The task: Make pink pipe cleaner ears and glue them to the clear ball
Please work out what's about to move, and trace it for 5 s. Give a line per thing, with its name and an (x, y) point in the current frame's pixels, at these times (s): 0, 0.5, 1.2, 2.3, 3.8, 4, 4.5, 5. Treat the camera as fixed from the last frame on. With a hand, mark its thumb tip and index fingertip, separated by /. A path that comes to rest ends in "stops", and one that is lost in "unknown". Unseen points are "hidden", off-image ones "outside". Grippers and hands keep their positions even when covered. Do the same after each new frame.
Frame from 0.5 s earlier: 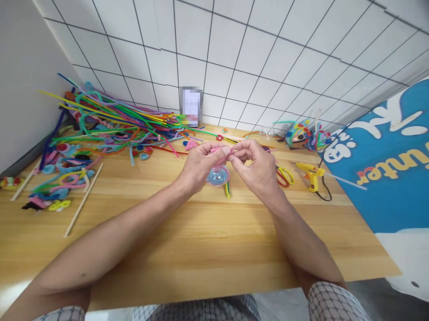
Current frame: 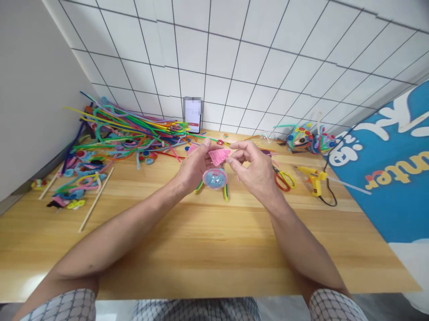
pink pipe cleaner ear with a loose tail: (219, 156) (223, 153) (224, 152) (227, 157) (226, 164) (222, 165) (205, 174) (230, 164)
left hand: (215, 138)/(221, 153) (228, 152)/(222, 161) (227, 150)/(220, 158) (230, 153)/(225, 158) (228, 153)/(222, 164) (231, 154)/(226, 167) (221, 161)/(217, 163) (228, 159)/(229, 168)
right hand: (228, 158)/(229, 150) (223, 159)/(227, 159) (227, 156)/(231, 152) (230, 151)/(228, 158) (229, 153)/(228, 154) (230, 156)/(230, 158) (217, 171)/(209, 165) (224, 160)/(229, 164)

